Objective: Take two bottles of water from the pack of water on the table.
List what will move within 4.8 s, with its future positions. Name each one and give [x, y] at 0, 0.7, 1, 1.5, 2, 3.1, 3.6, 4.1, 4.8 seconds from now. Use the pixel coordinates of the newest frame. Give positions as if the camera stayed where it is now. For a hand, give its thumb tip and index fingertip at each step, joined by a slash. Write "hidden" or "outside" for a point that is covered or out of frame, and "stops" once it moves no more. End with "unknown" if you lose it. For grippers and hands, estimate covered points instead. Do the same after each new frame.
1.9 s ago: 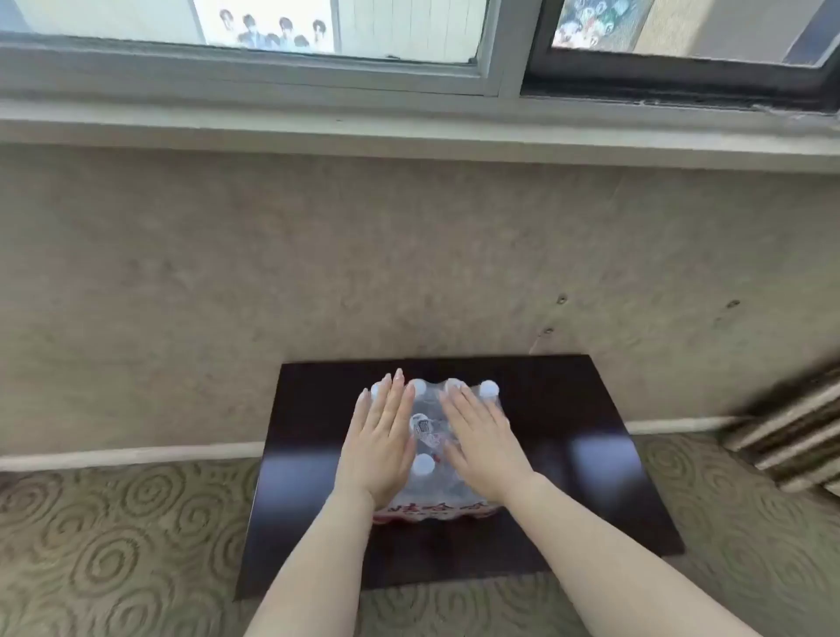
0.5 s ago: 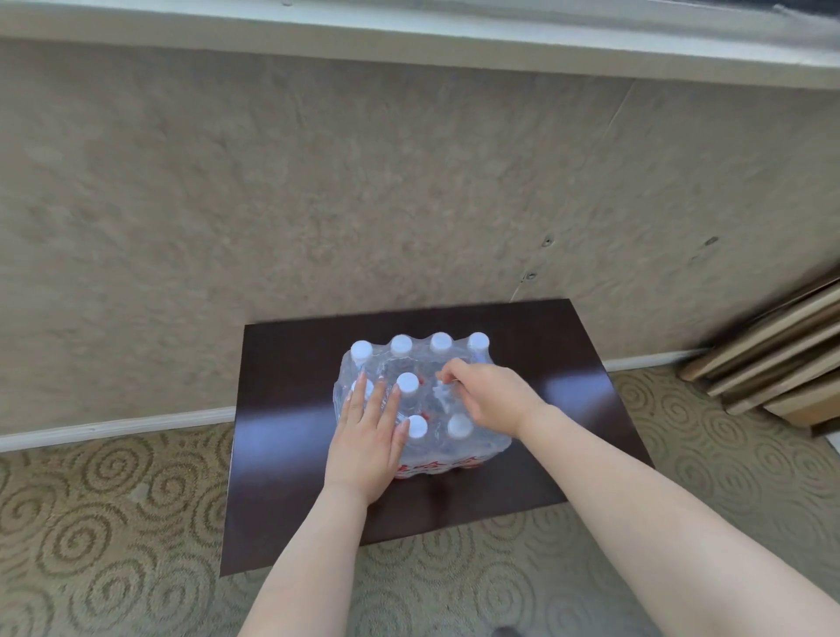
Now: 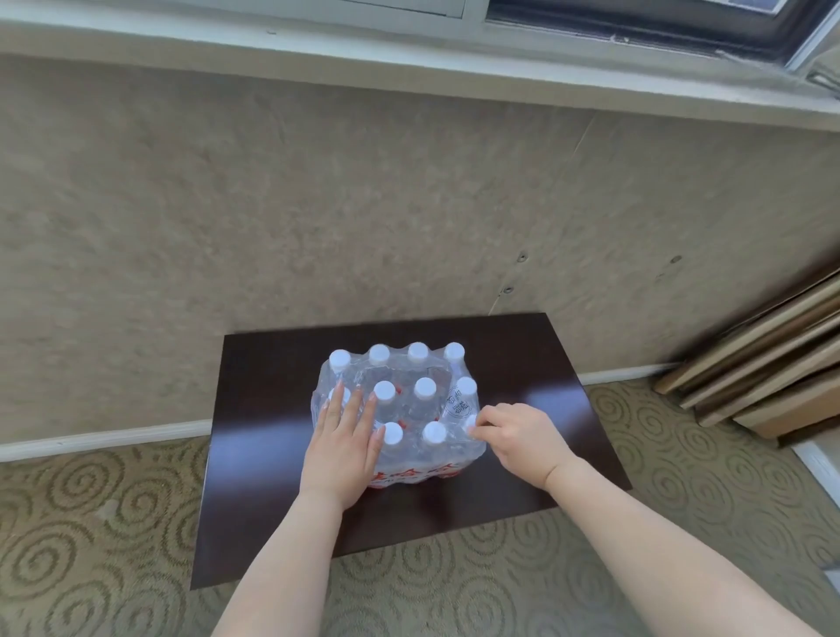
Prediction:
clear water bottle with white cap: [387, 411] [387, 411] [387, 411] [387, 411] [391, 410] [381, 310] [365, 325] [348, 342] [334, 317]
clear water bottle with white cap: [424, 408] [424, 408] [424, 408] [424, 408] [424, 408] [424, 408] [424, 408] [421, 408] [446, 284]
left hand: [381, 425]/[371, 389] [381, 418]/[373, 382] [391, 402]/[386, 368] [385, 396]/[379, 382] [391, 394]/[376, 382] [359, 223]/[356, 230] [349, 235]/[350, 246] [329, 248]/[331, 267] [294, 167]/[313, 228]
right hand: [507, 455]/[483, 449] [497, 502]/[476, 432] [494, 496]/[479, 428] [497, 496]/[481, 430] [503, 495]/[475, 429] [494, 425]/[472, 411] [428, 399]/[413, 383] [416, 400]/[420, 397] [440, 165]/[427, 183]

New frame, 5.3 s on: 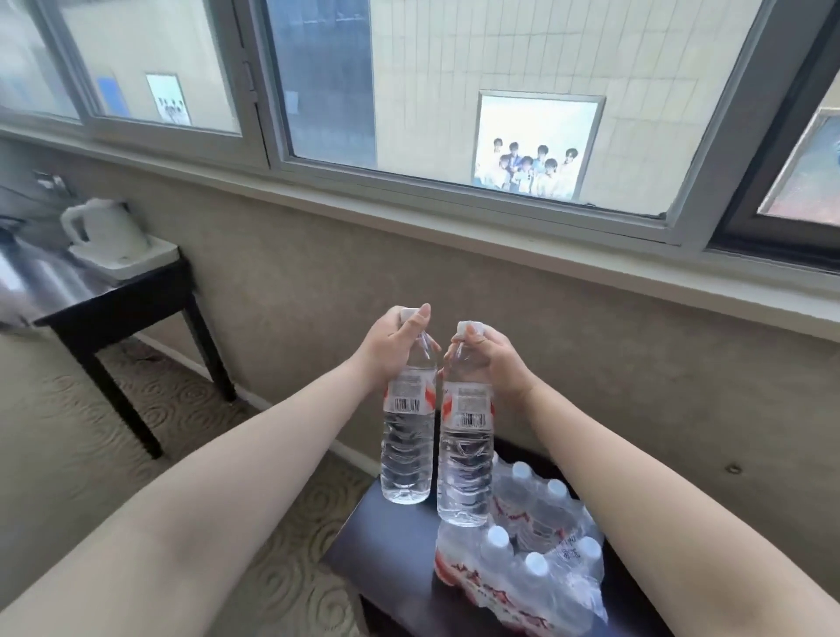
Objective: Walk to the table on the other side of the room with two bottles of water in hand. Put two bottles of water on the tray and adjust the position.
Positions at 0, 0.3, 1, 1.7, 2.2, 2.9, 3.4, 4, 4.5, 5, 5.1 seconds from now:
clear water bottle with white cap: [409, 410] [321, 422] outside outside outside outside outside [4, 207] [27, 214] [27, 222] [28, 224]
clear water bottle with white cap: [466, 426] [384, 412] [74, 390] outside outside outside outside [26, 211] [36, 215] [29, 223] [31, 226]
left hand: [429, 308]/[424, 348] [328, 315]/[331, 349] outside/[6, 339] outside outside outside outside [32, 176]/[26, 189] [59, 188]/[48, 195] [40, 197]/[62, 213] [39, 200]/[63, 215]
right hand: [458, 328]/[458, 342] [362, 323]/[366, 341] [41, 320]/[50, 335] outside outside outside outside [48, 183]/[37, 188] [63, 188]/[57, 191] [49, 203]/[54, 207] [48, 207]/[57, 213]

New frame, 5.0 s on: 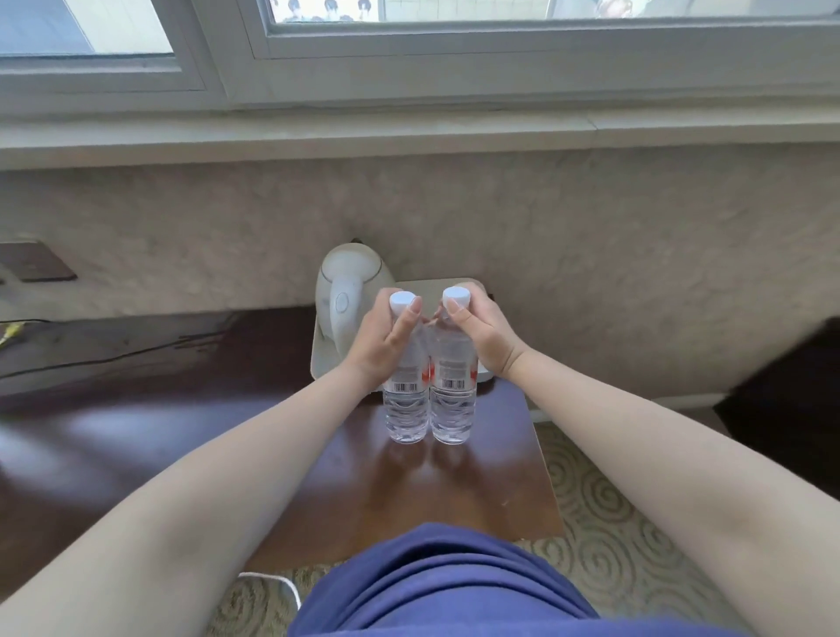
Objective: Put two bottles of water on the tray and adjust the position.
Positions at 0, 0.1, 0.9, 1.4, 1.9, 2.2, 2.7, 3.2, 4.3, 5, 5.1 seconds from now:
clear water bottle with white cap: [406, 373] [408, 376] [414, 390] [410, 388] [412, 386] [413, 385] [418, 380] [434, 267] [430, 266] stops
clear water bottle with white cap: [453, 370] [454, 374] [458, 390] [461, 388] [458, 387] [458, 385] [471, 375] [487, 261] [463, 258] stops
left hand: [420, 298]/[412, 312] [420, 309]/[413, 317] [433, 343]/[422, 343] [434, 372]/[422, 344] [413, 405]/[413, 345] [416, 406]/[414, 350] [420, 396]/[417, 350] [442, 284]/[440, 235] [434, 277]/[432, 251] [447, 222]/[437, 212] [444, 218]/[430, 214]
right hand: [445, 302]/[441, 308] [446, 313]/[443, 316] [440, 357]/[452, 346] [441, 374]/[456, 342] [455, 407]/[457, 347] [455, 407]/[457, 351] [470, 390]/[459, 339] [489, 273]/[481, 232] [460, 269]/[463, 233] [463, 248]/[463, 209] [463, 233]/[460, 200]

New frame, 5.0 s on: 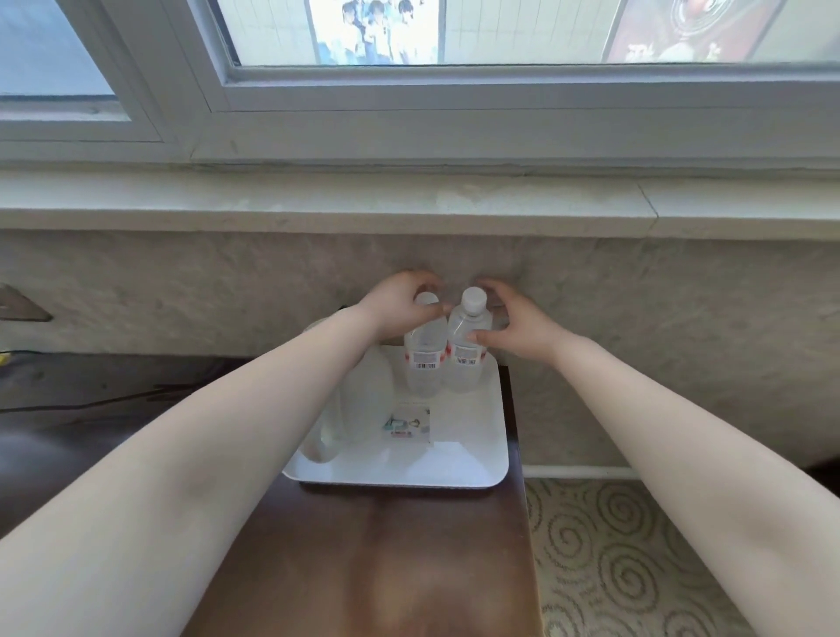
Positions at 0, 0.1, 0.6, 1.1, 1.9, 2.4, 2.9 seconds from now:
left hand: [449, 305]/[440, 286] [445, 300]/[432, 288] [429, 297]/[430, 285] [418, 299]/[430, 285] [423, 308]/[431, 286] [419, 325]/[420, 296] [422, 318]/[423, 283]
right hand: [467, 336]/[474, 282] [468, 319]/[469, 273] [474, 308]/[448, 288] [460, 314]/[462, 287] [451, 314]/[470, 287] [468, 319]/[466, 288] [467, 317]/[465, 286]

